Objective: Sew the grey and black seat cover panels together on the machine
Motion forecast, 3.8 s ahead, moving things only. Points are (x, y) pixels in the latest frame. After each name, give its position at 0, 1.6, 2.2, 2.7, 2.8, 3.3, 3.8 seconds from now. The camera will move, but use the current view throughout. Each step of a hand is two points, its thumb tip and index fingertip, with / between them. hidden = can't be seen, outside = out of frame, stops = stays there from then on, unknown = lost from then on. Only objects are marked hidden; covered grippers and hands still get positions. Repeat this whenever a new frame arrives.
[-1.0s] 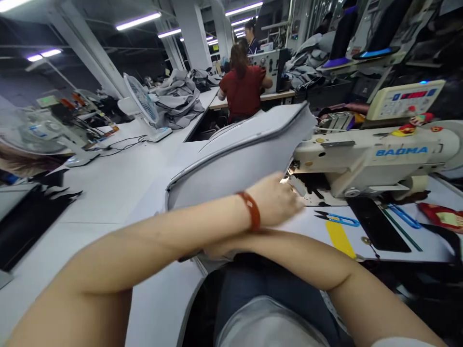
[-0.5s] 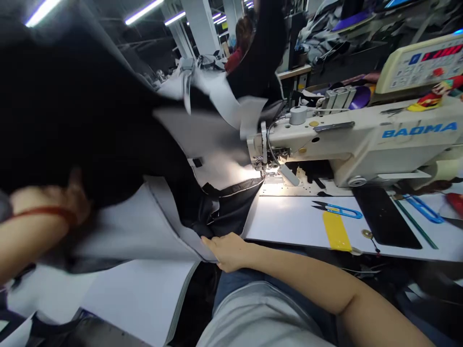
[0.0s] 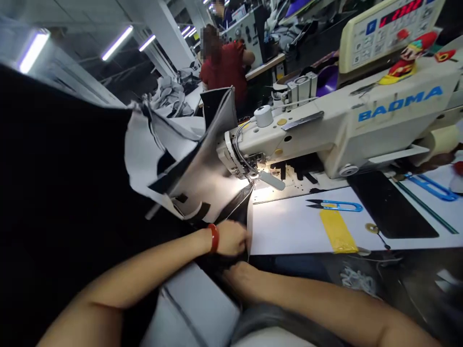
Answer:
grey and black seat cover: (148, 198) (172, 198) (173, 201) (174, 199) (175, 199) (168, 204) (170, 203)
left hand: (240, 215)/(239, 212) (250, 212)/(253, 192) (250, 199)/(248, 198) (251, 193)/(252, 199) unknown
right hand: (231, 292)/(221, 288) (249, 226)/(242, 225) (237, 235)/(242, 238) (234, 231)/(244, 239) (236, 234)/(249, 240) (262, 245)/(251, 234) (250, 239)/(239, 232)

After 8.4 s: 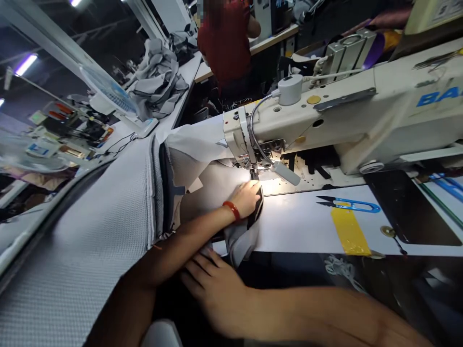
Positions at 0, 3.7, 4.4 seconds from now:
grey and black seat cover: (141, 217) (160, 193) (172, 195)
left hand: (259, 201)/(261, 192) (251, 191)/(253, 191) (253, 195)/(254, 198)
right hand: (193, 287)/(185, 273) (251, 219)/(249, 221) (253, 207)/(249, 208)

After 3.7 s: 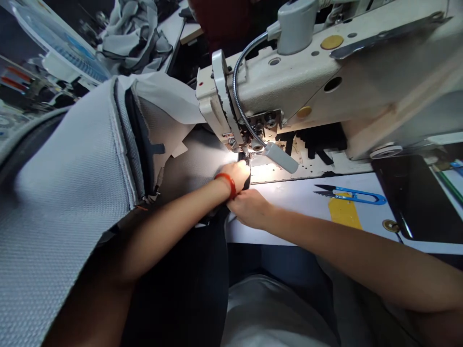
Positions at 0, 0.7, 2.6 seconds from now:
grey and black seat cover: (127, 183) (144, 184) (158, 204)
right hand: (239, 211)/(237, 212) (242, 197)/(238, 198) (258, 203)/(241, 199)

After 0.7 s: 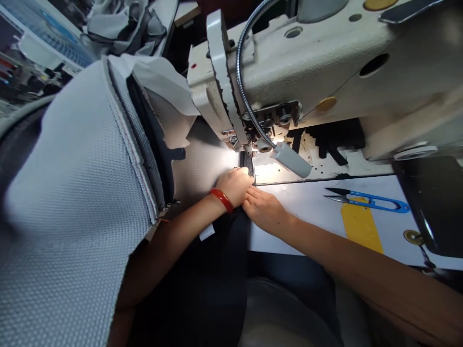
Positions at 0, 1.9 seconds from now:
grey and black seat cover: (134, 188) (151, 210)
left hand: (245, 185)/(247, 188) (243, 172)/(246, 176)
right hand: (244, 200)/(240, 199) (262, 206)/(244, 200)

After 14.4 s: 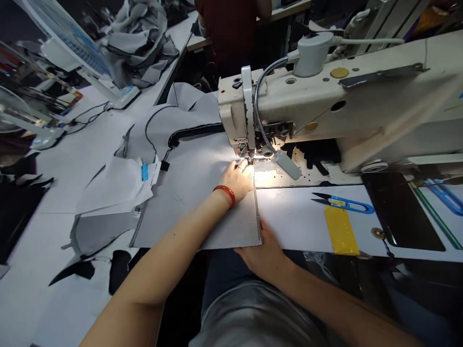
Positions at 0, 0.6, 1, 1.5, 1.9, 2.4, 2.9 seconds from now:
grey and black seat cover: (177, 183) (181, 179) (186, 178) (187, 175) (185, 168) (181, 161) (177, 153)
left hand: (252, 186)/(252, 177) (247, 179)/(250, 168) (233, 226)/(251, 200) (240, 207)/(254, 199) (238, 193)/(252, 186) (242, 184)/(250, 183) (242, 169)/(245, 169)
right hand: (234, 240)/(230, 236) (245, 227)/(235, 227) (247, 222)/(240, 223) (245, 221)/(240, 223) (240, 211)/(237, 207) (230, 202)/(234, 194) (223, 187)/(231, 177)

